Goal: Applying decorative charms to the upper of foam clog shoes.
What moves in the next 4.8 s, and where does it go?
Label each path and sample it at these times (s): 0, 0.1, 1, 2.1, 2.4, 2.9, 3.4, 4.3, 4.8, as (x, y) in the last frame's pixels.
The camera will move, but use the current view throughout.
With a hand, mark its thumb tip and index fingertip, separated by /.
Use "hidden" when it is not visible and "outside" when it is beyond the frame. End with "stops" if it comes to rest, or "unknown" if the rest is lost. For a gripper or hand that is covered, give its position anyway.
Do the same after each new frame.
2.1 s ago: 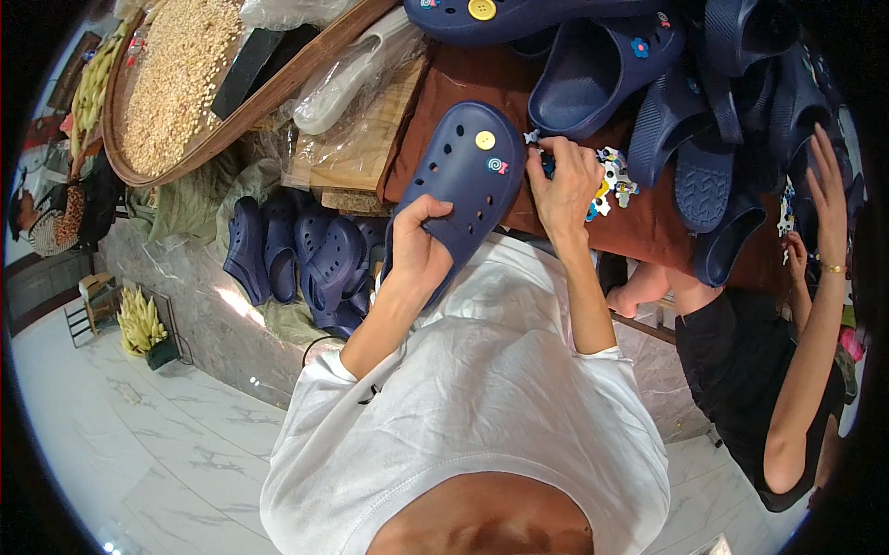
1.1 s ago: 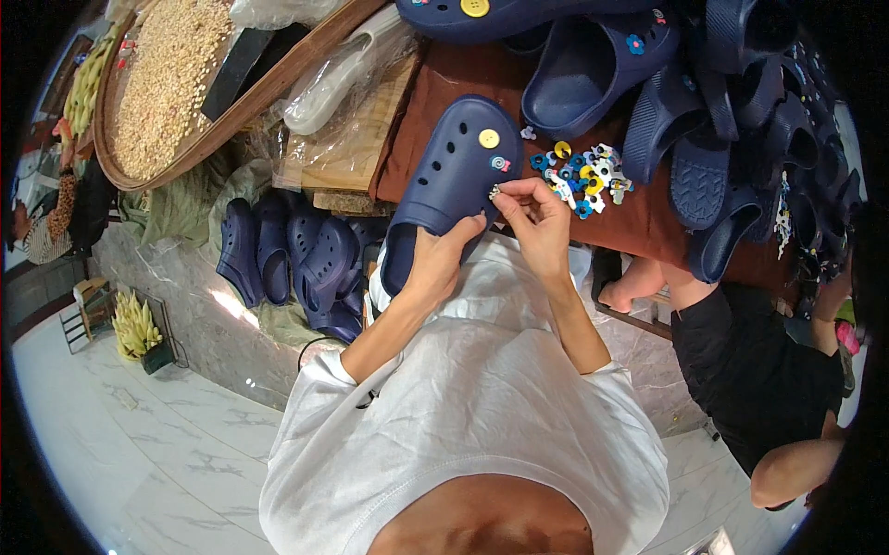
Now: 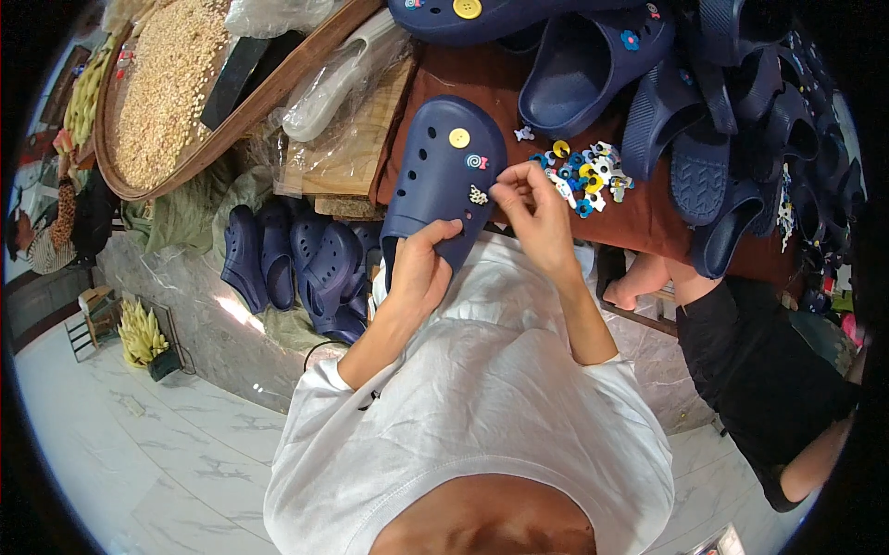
navy foam clog: (442, 180) (440, 181) (441, 201) (415, 227) (418, 227) (440, 222) (448, 210) (454, 176) (452, 177)
small black-and-white charm: (478, 196) (475, 194) (493, 214) hidden hidden (480, 242) (490, 228) (499, 182) (498, 185)
lavender mouse charm: (524, 133) (524, 133) (515, 138) (506, 192) (497, 186) (469, 171) (475, 158) (468, 116) (467, 119)
left hand: (457, 229)/(455, 202) (453, 223)/(450, 198) (447, 210)/(457, 184) (466, 256)/(467, 227) (459, 254)/(462, 227) (428, 231)/(442, 206) (437, 218)/(449, 193) (453, 186)/(463, 166) (493, 218)/(478, 188)
right hand: (495, 190)/(503, 183) (532, 168)/(524, 155) (520, 155)/(520, 142) (505, 195)/(508, 144) (497, 195)/(502, 147) (561, 173)/(559, 162) (554, 161)/(556, 149) (513, 209)/(508, 200) (501, 209)/(496, 195)

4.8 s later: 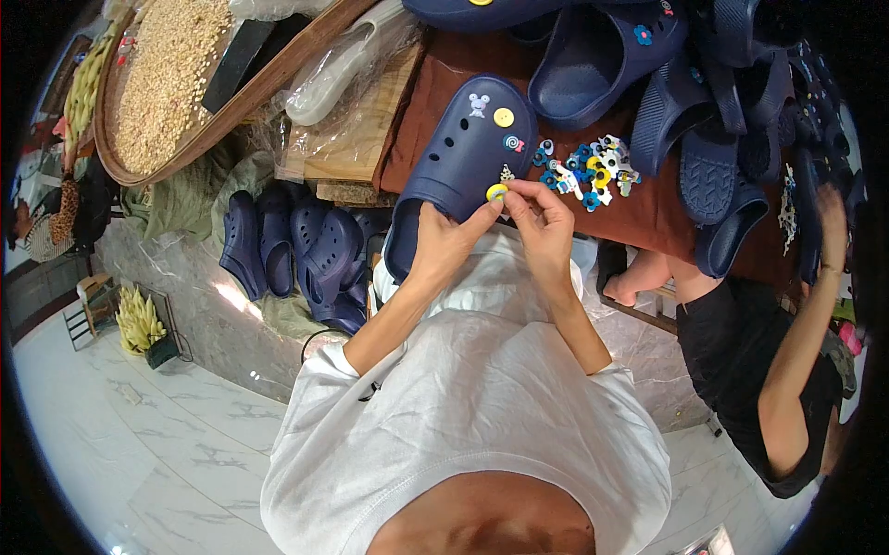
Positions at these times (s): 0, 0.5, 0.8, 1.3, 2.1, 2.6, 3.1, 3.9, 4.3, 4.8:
round yellow charm with blue motif: (497, 194) (491, 198) (488, 197) (481, 195) (486, 181) (487, 178) (488, 170) (488, 170) (488, 179) (486, 190)
left hand: (501, 208)/(486, 176) (496, 200)/(480, 182) (497, 208)/(482, 189) (494, 202)/(479, 182) (472, 199)/(473, 177) (471, 196)/(467, 174) (481, 204)/(468, 169) (481, 203)/(470, 173) (489, 211)/(474, 185) (483, 206)/(468, 185)
right hand: (509, 198)/(504, 184) (505, 206)/(505, 195) (499, 206)/(501, 197) (497, 211)/(497, 196) (496, 193)/(491, 171) (541, 178)/(541, 162) (555, 151)/(556, 136) (496, 198)/(492, 188) (493, 204)/(490, 198) (487, 216)/(482, 214)

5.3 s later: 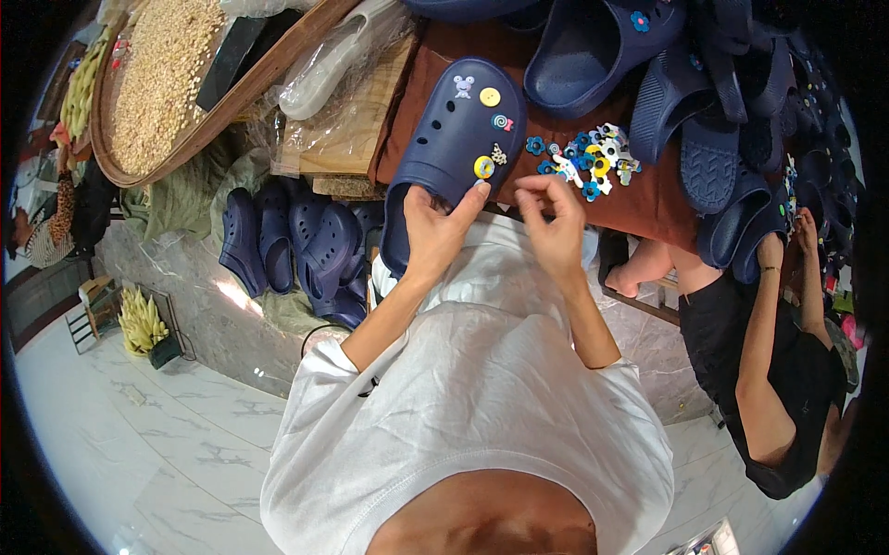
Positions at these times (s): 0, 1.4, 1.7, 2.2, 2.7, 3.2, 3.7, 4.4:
navy foam clog: (456, 150) (455, 152) (454, 153) (454, 151) (427, 176) (421, 181) (432, 186) (431, 188)
small black-and-white charm: (499, 154) (505, 150) (505, 147) hidden hidden hidden (495, 202) hidden
lavender mouse charm: (463, 86) (475, 83) (474, 82) (481, 86) (499, 111) (505, 127) (487, 127) (480, 126)
round yellow charm with blue motif: (483, 166) (491, 161) (491, 156) (496, 169) (481, 200) (476, 209) stops
small pale blue charm: (481, 182) (486, 175) (488, 175) (491, 189) (471, 216) (471, 223) stops
blue flower charm: (535, 144) (534, 145) (539, 141) (476, 114) (481, 135) (479, 150) (464, 145) (458, 146)
left hand: (484, 185)/(465, 165) (485, 176)/(472, 156) (475, 168)/(469, 145) (443, 156)/(465, 124) (455, 192)/(457, 160) (463, 219)/(462, 183) (446, 207)/(454, 177) (441, 196)/(450, 174)
right hand: (516, 196)/(519, 185) (537, 156)/(545, 138) (543, 146)/(548, 134) (492, 116)/(488, 107) (494, 136)/(494, 122) (491, 148)/(501, 144) (494, 157)/(506, 143) (467, 159)/(474, 139)

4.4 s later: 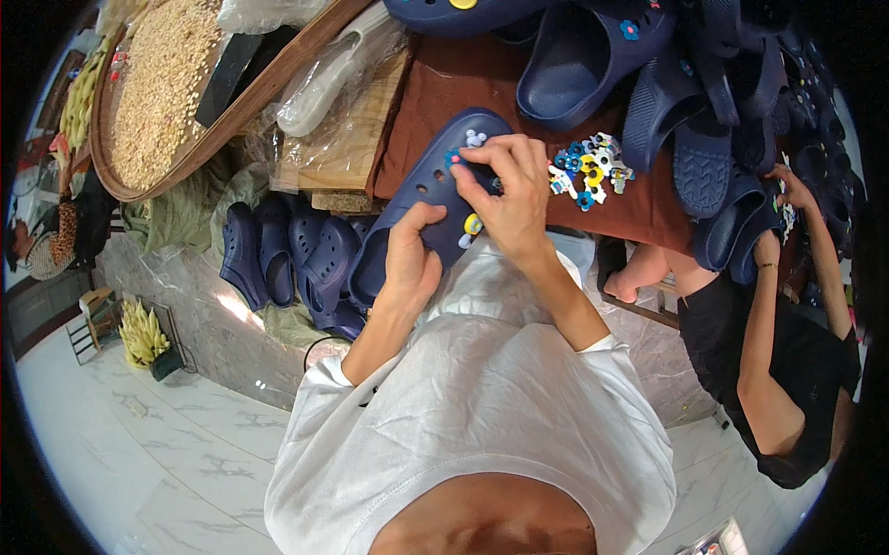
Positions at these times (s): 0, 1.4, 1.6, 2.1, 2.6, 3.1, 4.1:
navy foam clog: (428, 201) (444, 187) (439, 181) (436, 186) (421, 191) (444, 189) (449, 177)
lavender mouse charm: (475, 139) (514, 144) (507, 139) (518, 151) (508, 146) (500, 141) (484, 125)
blue flower charm: (453, 160) (491, 161) (485, 157) (493, 166) (485, 161) (477, 157) (463, 142)
blue flower charm: hidden (473, 188) (465, 180) (468, 184) (474, 184) (458, 170) (445, 157)
left hand: (438, 209)/(446, 187) (445, 195)/(454, 179) (464, 191)/(458, 172) (469, 201)/(460, 178) (476, 200)/(467, 182) (445, 177)/(452, 169) (408, 179)/(432, 166)
right hand: (462, 172)/(469, 152) (487, 189)/(487, 178) (476, 183)/(481, 171) (482, 189)/(487, 180) (487, 185)/(492, 173) (493, 182)/(501, 165) (546, 166)/(552, 152)

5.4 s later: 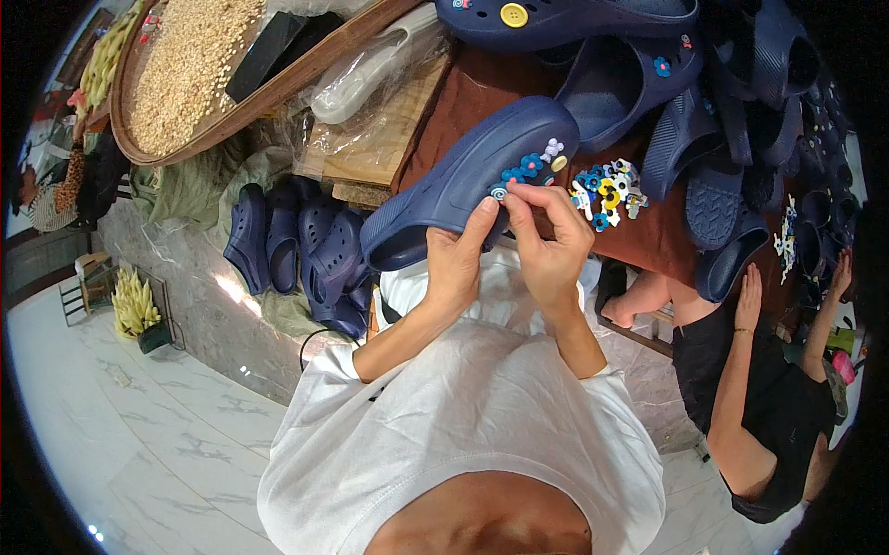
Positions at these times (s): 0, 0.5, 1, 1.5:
navy foam clog: (467, 180) (467, 172) (472, 166) (487, 142)
lavender mouse charm: (551, 148) (546, 139) (528, 157) (483, 94)
round yellow charm with blue motif: hidden hidden (498, 217) (484, 188)
small pale blue charm: hidden hidden (484, 227) (474, 207)
blue flower charm: (531, 165) (524, 155) (502, 166) (462, 113)
blue flower charm: (513, 176) (504, 167) (479, 175) (443, 130)
small round blue-and-white charm: (499, 191) (487, 184) (458, 183) (427, 146)
left hand: (490, 204)/(489, 181) (491, 195)/(487, 175) (463, 184)/(458, 170) (424, 140)/(443, 134)
right hand: (510, 199)/(514, 189) (503, 203)/(502, 181) (531, 214)/(532, 199) (508, 229)/(552, 190)

